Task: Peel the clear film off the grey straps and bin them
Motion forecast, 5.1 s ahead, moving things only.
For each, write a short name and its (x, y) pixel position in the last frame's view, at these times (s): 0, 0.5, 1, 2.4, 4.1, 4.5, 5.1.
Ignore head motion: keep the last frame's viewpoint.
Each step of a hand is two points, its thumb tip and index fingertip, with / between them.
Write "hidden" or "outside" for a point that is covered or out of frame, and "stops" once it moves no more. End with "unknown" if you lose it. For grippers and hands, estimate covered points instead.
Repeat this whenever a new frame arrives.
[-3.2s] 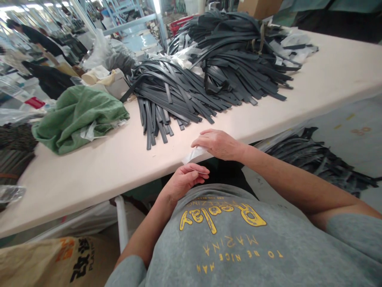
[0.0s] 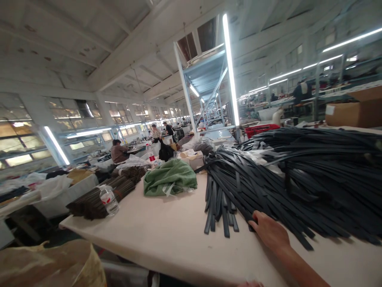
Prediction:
clear film sleeve: hidden (256, 251) (260, 273) outside outside outside outside
grey strap: (246, 215) (268, 270) outside outside outside hidden outside

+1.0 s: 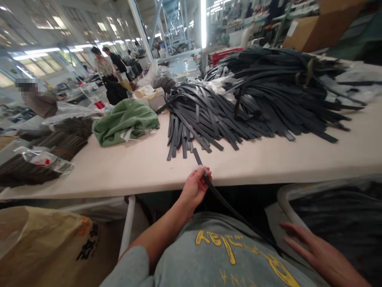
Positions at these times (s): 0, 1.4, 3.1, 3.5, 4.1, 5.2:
clear film sleeve: (205, 171) (223, 194) (225, 198) (226, 198) (228, 203) outside
grey strap: (230, 209) (242, 214) (274, 225) (294, 233) (250, 222) outside
left hand: (203, 167)/(204, 169) (225, 195)/(228, 196) (223, 196)/(226, 196) (224, 196)/(226, 199) (226, 200)/(230, 201) (266, 230)/(269, 240)
right hand: (275, 234)/(269, 221) (247, 220)/(247, 227) (301, 254)/(287, 241) unknown

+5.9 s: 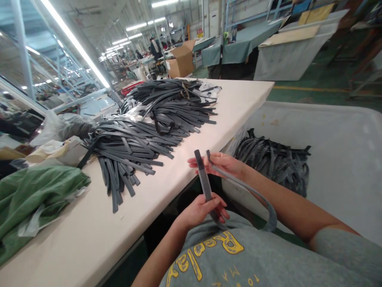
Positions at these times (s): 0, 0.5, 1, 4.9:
clear film sleeve: (263, 219) (218, 203) (216, 192) hidden
grey strap: (263, 219) (210, 189) (216, 181) hidden
left hand: (219, 199)/(225, 207) (205, 174)/(205, 169) (216, 199)/(220, 199) unknown
right hand: (209, 157)/(206, 164) (192, 156)/(186, 161) (218, 157)/(211, 163) (150, 124)/(150, 125)

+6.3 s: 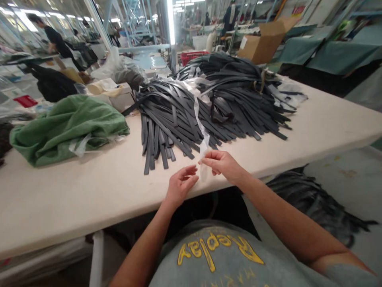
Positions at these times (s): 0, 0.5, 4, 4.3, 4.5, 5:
clear film sleeve: (202, 132) (206, 142) (192, 156) (206, 178) (210, 189) (204, 202)
grey strap: hidden hidden (261, 208) (267, 228) (280, 253) (246, 222)
left hand: (196, 175)/(196, 168) (215, 189)/(214, 192) (188, 155)/(190, 154) (202, 172)/(204, 173) (208, 185)/(208, 187) (200, 199)/(203, 201)
right hand: (201, 159)/(202, 163) (207, 170)/(208, 172) unknown

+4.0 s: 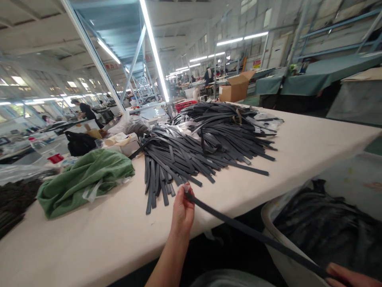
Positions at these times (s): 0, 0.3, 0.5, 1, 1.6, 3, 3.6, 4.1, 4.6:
clear film sleeve: (187, 188) (202, 209) (208, 221) (206, 239) (215, 243) (215, 248) stops
grey strap: (260, 236) (277, 264) outside (250, 257) (235, 255) (241, 255) (255, 263) (285, 278) outside
left hand: (183, 187)/(184, 186) (197, 204)/(199, 204) (204, 216)/(205, 219) (201, 235)/(204, 237) (215, 243)/(218, 246) (221, 248)/(223, 249) (226, 249)/(227, 251) (214, 244)/(215, 246) (215, 245)/(217, 245)

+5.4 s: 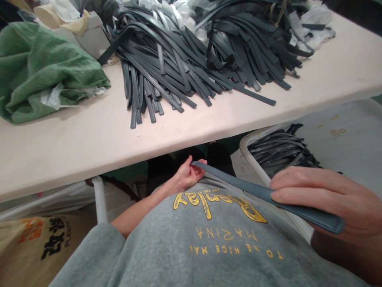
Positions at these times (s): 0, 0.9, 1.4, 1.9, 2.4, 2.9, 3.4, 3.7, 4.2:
clear film sleeve: (196, 163) (200, 163) (206, 162) (306, 236) (271, 194) (234, 184) (227, 171) (217, 169) (209, 165)
grey strap: (257, 191) (221, 176) (221, 169) (306, 236) (271, 194) (234, 184) (219, 163) (212, 163) (209, 158)
left hand: (190, 157)/(202, 159) (198, 158)/(203, 160) (194, 152)/(206, 154) (235, 169)/(240, 180) (253, 166)/(245, 178) (230, 153)/(224, 164) (198, 113)/(199, 111) (206, 133)/(208, 136) (207, 142)/(212, 145)
right hand: (290, 197)/(268, 197) (221, 175)/(214, 175) (230, 174)/(225, 175) (353, 142)/(329, 148) (271, 129)/(251, 131) (232, 121)/(220, 124) (205, 147)/(203, 151) (204, 145)/(201, 149) (212, 134)/(211, 135)

